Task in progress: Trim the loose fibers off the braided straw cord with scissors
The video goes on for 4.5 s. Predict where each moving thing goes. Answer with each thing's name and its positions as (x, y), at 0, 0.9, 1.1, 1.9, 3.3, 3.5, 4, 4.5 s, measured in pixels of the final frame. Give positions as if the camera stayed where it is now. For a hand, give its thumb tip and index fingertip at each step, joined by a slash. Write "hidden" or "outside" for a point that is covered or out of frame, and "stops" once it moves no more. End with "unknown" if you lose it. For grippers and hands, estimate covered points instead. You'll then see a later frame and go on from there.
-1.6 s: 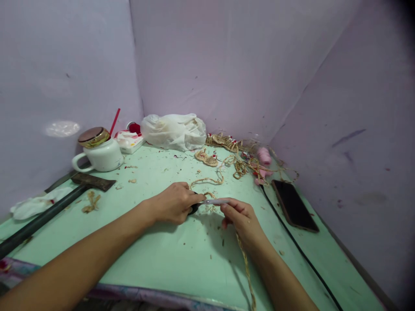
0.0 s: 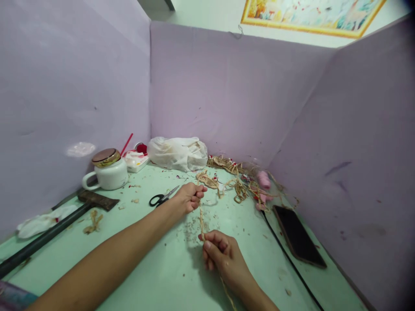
black-handled scissors: (163, 198) (163, 198) (163, 198) (163, 198) (169, 194) (175, 188) (205, 208) (205, 213)
braided straw cord: (202, 229) (206, 206) (206, 212) (206, 220) (213, 211) (213, 211) (217, 211) (215, 215)
left hand: (201, 188)/(203, 189) (193, 140)/(195, 143) (196, 160)/(194, 161) (201, 197)/(199, 204) (161, 201)/(165, 197) (173, 191)/(174, 183) (192, 218)/(203, 206) (190, 224)/(206, 210)
right hand: (202, 239)/(200, 242) (203, 216)/(200, 222) (207, 214)/(203, 220) (203, 225)/(202, 227) (214, 215)/(213, 216) (215, 215)/(213, 214) (219, 215)/(215, 212) (217, 221)/(211, 214)

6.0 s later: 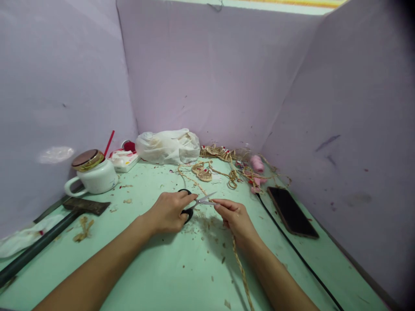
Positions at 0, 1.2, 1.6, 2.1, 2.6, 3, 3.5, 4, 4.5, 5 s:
black-handled scissors: (195, 203) (195, 204) (195, 205) (174, 188) (183, 195) (188, 193) (189, 194) (196, 204) (195, 206) (181, 190)
braided straw cord: (211, 201) (210, 207) (210, 205) (214, 201) (199, 216) (199, 214) (211, 203) (210, 204) stops
left hand: (183, 213)/(198, 198) (177, 210)/(197, 201) (176, 212)/(197, 203) (177, 195)/(177, 190) (192, 197)/(188, 192) (196, 200)/(191, 189) (191, 205)/(194, 194) (183, 213)/(199, 200) (180, 212)/(197, 204) (187, 194)/(186, 187)
right hand: (213, 205)/(209, 201) (214, 211)/(212, 211) (214, 209)/(210, 209) (216, 202)/(211, 205) (201, 223)/(200, 224) (198, 219)/(197, 219) (210, 209)/(208, 207) (213, 211)/(207, 206) (211, 215)/(206, 211) (213, 217)/(210, 212)

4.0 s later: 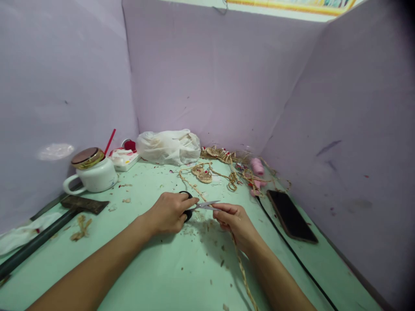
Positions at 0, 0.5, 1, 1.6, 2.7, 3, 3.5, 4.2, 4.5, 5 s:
black-handled scissors: (196, 206) (195, 207) (181, 191) (188, 193) (196, 206) (198, 207) (197, 210) (184, 197) (188, 192) (190, 193)
braided straw cord: (210, 206) (208, 207) (211, 208) (204, 213) (213, 208) (212, 209) (211, 211) (210, 212) (204, 215) (203, 215)
left hand: (183, 214)/(199, 201) (180, 213)/(197, 206) (188, 194)/(186, 188) (197, 197)/(190, 188) (183, 216)/(200, 202) (184, 218)/(200, 205) (183, 217)/(198, 210) (193, 197)/(189, 194) (196, 196)/(190, 187) (198, 197)/(192, 188)
right hand: (213, 213)/(208, 207) (211, 216)/(206, 212) (214, 219)/(211, 213) (204, 211)/(202, 211) (214, 214)/(210, 210) (213, 215)/(209, 212) (213, 218)/(210, 215) (211, 217)/(210, 215) (205, 222)/(204, 222) (204, 220)/(202, 219)

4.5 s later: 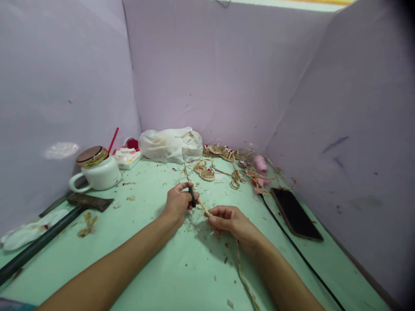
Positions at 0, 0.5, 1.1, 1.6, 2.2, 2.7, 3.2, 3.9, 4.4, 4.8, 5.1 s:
black-handled scissors: (191, 190) (192, 191) (192, 188) (197, 193) (202, 207) (200, 207) (198, 200) (196, 202) (196, 201) (192, 188) (189, 196)
braided straw cord: (207, 213) (206, 213) (205, 208) (217, 204) (215, 208) (213, 208) (216, 201) (221, 199) (222, 199) (222, 199) (213, 209)
left hand: (199, 194)/(193, 185) (201, 195)/(195, 186) (200, 194)/(194, 185) (198, 205)/(200, 194) (192, 220)/(206, 203) (185, 217)/(202, 206) (186, 209)/(201, 198) (181, 209)/(195, 200) (181, 208)/(196, 201) (187, 200)/(194, 196) (197, 197)/(193, 192)
right hand: (209, 220)/(207, 219) (207, 218)/(205, 217) (206, 213)/(204, 213) (216, 208)/(214, 206) (216, 214)/(212, 208) (215, 214)/(210, 211) (218, 204)/(214, 205) (227, 202)/(221, 200) (227, 202)/(221, 200) (224, 201)/(221, 202) (212, 213)/(212, 214)

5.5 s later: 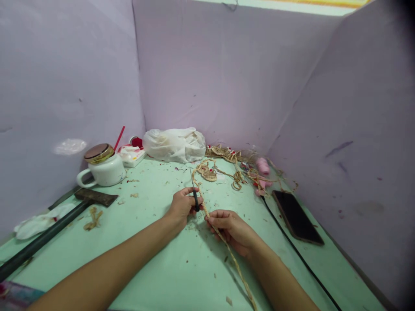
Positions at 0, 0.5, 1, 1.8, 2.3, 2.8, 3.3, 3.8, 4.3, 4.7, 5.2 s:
black-handled scissors: (195, 195) (196, 193) (196, 192) (201, 205) (202, 206) (201, 205) (191, 190) (199, 192) (196, 189) (203, 203) (201, 205)
braided straw cord: (207, 215) (206, 211) (209, 207) (216, 206) (215, 207) (216, 208) (214, 209) (209, 211) (218, 203) (219, 202) (217, 206)
left hand: (202, 199)/(198, 190) (204, 199)/(198, 190) (204, 197)/(201, 189) (190, 215)/(205, 202) (190, 216)/(205, 203) (188, 211)/(201, 211) (198, 192)/(194, 187) (206, 198)/(201, 187) (200, 199)/(199, 190) (192, 214)/(204, 200) (188, 212)/(205, 201)
right hand: (206, 220)/(207, 221) (203, 214)/(205, 215) (207, 209)/(208, 212) (218, 212)/(213, 205) (217, 215)/(214, 209) (217, 214)/(213, 209) (215, 217)/(213, 213) (211, 212)/(208, 214) (218, 208)/(217, 206) (221, 207)/(219, 204) (220, 213)/(217, 210)

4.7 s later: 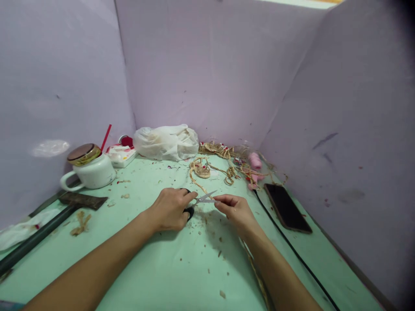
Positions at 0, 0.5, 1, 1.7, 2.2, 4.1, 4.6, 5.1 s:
black-handled scissors: (196, 201) (194, 203) (193, 204) (180, 187) (183, 189) hidden (144, 187) (144, 187)
braided straw cord: (212, 199) (210, 204) (211, 204) (209, 204) (203, 217) (210, 197) (198, 211) (197, 212)
left hand: (185, 212)/(197, 198) (181, 211)/(198, 199) (179, 209)/(195, 205) (189, 187)/(184, 182) (192, 190)/(185, 184) (201, 137)/(198, 137) (196, 190)/(193, 194) (197, 193)/(194, 199)
right hand: (213, 204)/(212, 201) (213, 210)/(210, 207) (213, 210)/(211, 207) (210, 210)/(210, 209) (205, 223)/(204, 221) (213, 203)/(215, 201) (197, 217)/(200, 217) (194, 218)/(199, 224)

